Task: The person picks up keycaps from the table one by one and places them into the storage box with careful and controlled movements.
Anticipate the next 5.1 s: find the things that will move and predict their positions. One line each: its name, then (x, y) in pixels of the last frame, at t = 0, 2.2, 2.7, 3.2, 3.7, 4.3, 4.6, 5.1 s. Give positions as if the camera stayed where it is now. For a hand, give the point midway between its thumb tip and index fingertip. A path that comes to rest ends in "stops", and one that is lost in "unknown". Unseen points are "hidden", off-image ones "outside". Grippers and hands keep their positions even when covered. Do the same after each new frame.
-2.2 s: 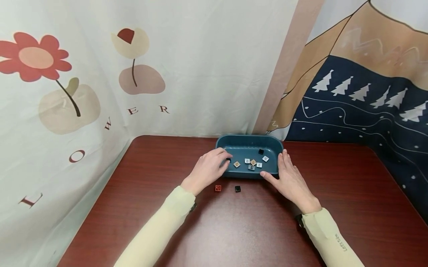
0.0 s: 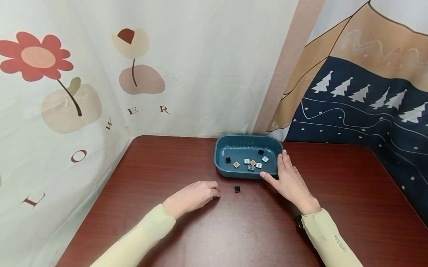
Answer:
left hand: (210, 197) (236, 154) (233, 155) (236, 156) (241, 168) (242, 193) (240, 197) (234, 196)

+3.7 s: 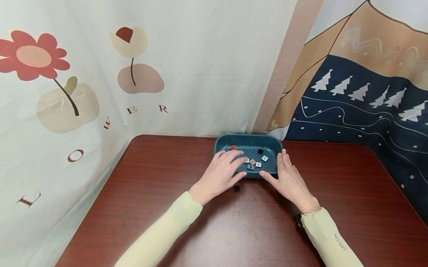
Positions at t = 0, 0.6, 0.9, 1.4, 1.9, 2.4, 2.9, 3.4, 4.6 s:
left hand: (241, 168) (242, 193) (240, 196) (233, 196) (227, 196) (225, 195) (231, 188) (235, 178) (228, 159)

